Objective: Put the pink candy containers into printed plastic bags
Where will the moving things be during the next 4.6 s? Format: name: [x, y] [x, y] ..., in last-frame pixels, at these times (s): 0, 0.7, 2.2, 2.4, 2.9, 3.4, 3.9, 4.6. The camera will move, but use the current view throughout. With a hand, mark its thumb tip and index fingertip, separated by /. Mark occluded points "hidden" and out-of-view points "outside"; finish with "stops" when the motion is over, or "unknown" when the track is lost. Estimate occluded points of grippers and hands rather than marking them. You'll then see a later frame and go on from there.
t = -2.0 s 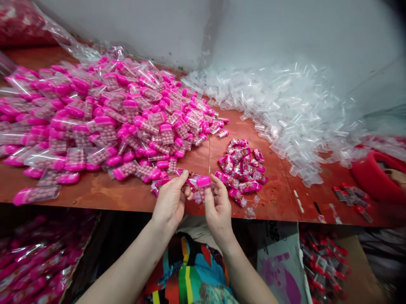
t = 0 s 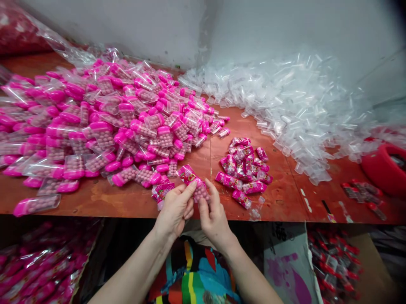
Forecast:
pink-capped candy container: [200, 191] [203, 196] [216, 151] stops
pink printed plastic bag: [188, 176] [190, 179] [216, 151] stops
pink-capped candy container: [173, 168] [173, 168] [173, 168] [173, 168] [189, 171] [215, 176] [211, 196] [223, 191]
left hand: [198, 182]/[194, 194] [202, 182]/[199, 191] [179, 193]/[181, 198] [176, 192]/[179, 198] [182, 199]/[185, 203] [202, 212]/[204, 199] [200, 212]/[204, 204] [207, 197]/[205, 206]
right hand: [202, 199]/[205, 181] [204, 203]/[206, 185] [172, 174]/[173, 165] [185, 174]/[178, 166] [187, 177]/[185, 169] [210, 182]/[210, 167] [211, 198]/[209, 192] [213, 192]/[213, 185]

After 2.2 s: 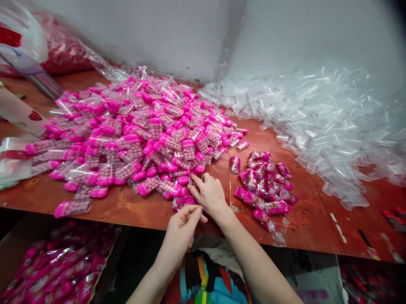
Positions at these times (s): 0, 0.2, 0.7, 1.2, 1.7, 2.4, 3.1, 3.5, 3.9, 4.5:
pink-capped candy container: [193, 179] [193, 179] [209, 184] [238, 192] [232, 213] [247, 209] [247, 213] [253, 215] [250, 218] [252, 220]
pink printed plastic bag: hidden hidden hidden [220, 205] [221, 210] [228, 211] [227, 207] [229, 210] [228, 212] [230, 214]
left hand: [204, 208]/[204, 213] [201, 207]/[202, 213] [207, 215]/[208, 219] [223, 228]/[224, 214] [221, 229]/[225, 220] [230, 214]/[227, 222] [232, 212]/[223, 224] [230, 214]/[223, 226] [236, 214]/[230, 228] [233, 217]/[230, 231]
right hand: [193, 186]/[193, 176] [205, 186]/[198, 177] [208, 189]/[205, 181] [232, 197]/[232, 181] [232, 214]/[229, 206] [236, 208]/[235, 201] [236, 212]/[236, 200] [239, 212]/[239, 203] [235, 217]/[236, 208] [238, 218]/[237, 212]

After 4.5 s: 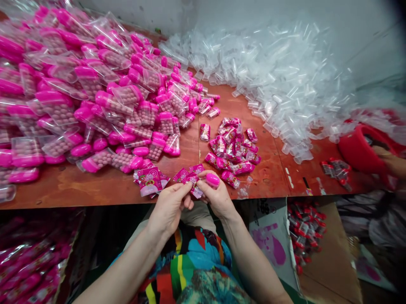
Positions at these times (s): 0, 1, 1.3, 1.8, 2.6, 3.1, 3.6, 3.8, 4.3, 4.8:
pink-capped candy container: [213, 182] [216, 188] [210, 190] [205, 194] [209, 191] [200, 191] [198, 190] [200, 196] [199, 192] [195, 191]
left hand: [194, 182]/[192, 195] [192, 175]/[188, 186] [192, 176]/[189, 191] [193, 179]/[190, 192] [192, 177]/[188, 191] [193, 177]/[191, 191] [197, 184]/[192, 202] [197, 184]/[193, 205] [199, 186]/[198, 204] [194, 182]/[193, 198]
right hand: [200, 182]/[200, 177] [214, 179]/[204, 186] [210, 180]/[207, 186] [204, 185]/[200, 178] [208, 182]/[205, 177] [200, 186]/[198, 176] [196, 197]/[199, 175] [201, 197]/[197, 179] [200, 194]/[196, 180] [196, 198]/[196, 179]

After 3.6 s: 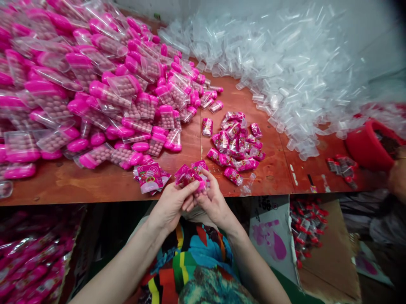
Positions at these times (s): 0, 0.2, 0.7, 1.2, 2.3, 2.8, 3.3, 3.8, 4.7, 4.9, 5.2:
pink printed plastic bag: [188, 177] [189, 176] [191, 175] [187, 174] [193, 181] [194, 185] [192, 183] hidden hidden hidden hidden
left hand: [200, 181]/[194, 200] [199, 181]/[195, 203] [202, 183]/[200, 202] [197, 179]/[195, 196] [201, 185]/[198, 198] [201, 187]/[197, 201] [196, 182]/[197, 204] [200, 190]/[206, 193] [197, 171]/[194, 185] [194, 171]/[192, 183] [197, 173]/[195, 185]
right hand: [198, 195]/[201, 172] [203, 195]/[199, 175] [202, 192]/[198, 176] [198, 196]/[198, 175] [195, 202]/[198, 177] [190, 200]/[195, 175] [195, 193]/[195, 175] [228, 165]/[238, 150] [205, 168]/[206, 171] [208, 169]/[206, 166] [203, 168]/[203, 169]

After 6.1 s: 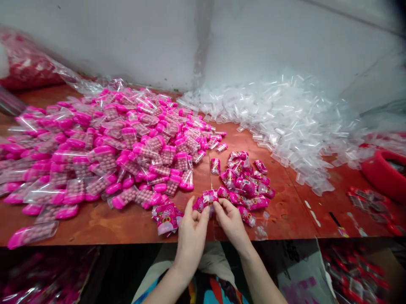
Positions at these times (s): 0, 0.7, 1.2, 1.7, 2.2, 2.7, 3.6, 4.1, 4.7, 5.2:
pink-capped candy container: [187, 180] [187, 180] [185, 183] [195, 187] [213, 209] [222, 215] [215, 220] [215, 220] [212, 217] [214, 216]
pink printed plastic bag: [207, 199] [184, 198] [162, 189] [172, 196] [194, 204] [204, 206] [202, 201] [205, 203] [203, 205] [209, 207]
left hand: [206, 208]/[199, 197] [191, 193]/[184, 208] [165, 189]/[157, 201] [173, 192]/[166, 205] [194, 198]/[187, 207] [203, 200]/[197, 212] [208, 205]/[206, 221] [211, 208]/[210, 222] [210, 210]/[212, 229] [218, 216]/[215, 232]
right hand: [213, 203]/[211, 208] [193, 196]/[197, 211] [189, 182]/[181, 176] [198, 191]/[197, 190] [220, 203]/[212, 212] [230, 213]/[219, 210] [210, 230]/[220, 209] [211, 228]/[217, 204] [214, 224]/[212, 206] [215, 229]/[216, 208]

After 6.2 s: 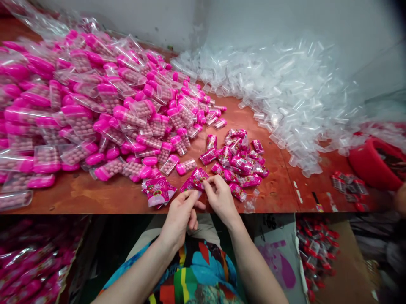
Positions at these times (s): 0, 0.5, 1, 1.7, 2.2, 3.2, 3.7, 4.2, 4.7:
pink-capped candy container: [186, 166] [186, 166] [186, 166] [198, 183] [202, 194] [201, 199] stops
pink printed plastic bag: [197, 180] [197, 180] [179, 179] [167, 175] [187, 181] [189, 182] [194, 181] stops
left hand: [202, 190]/[201, 196] [205, 186]/[201, 193] [180, 178]/[175, 195] [170, 171]/[165, 187] [190, 177]/[188, 198] [203, 190]/[198, 201] [203, 190]/[204, 203] [199, 188]/[201, 203] [201, 189]/[201, 204]
right hand: [206, 182]/[205, 187] [207, 184]/[207, 177] [192, 178]/[185, 170] [197, 184]/[193, 182] [203, 197]/[202, 180] [205, 201]/[204, 183] [209, 199]/[207, 184] [206, 202]/[206, 187] [202, 206]/[204, 188]

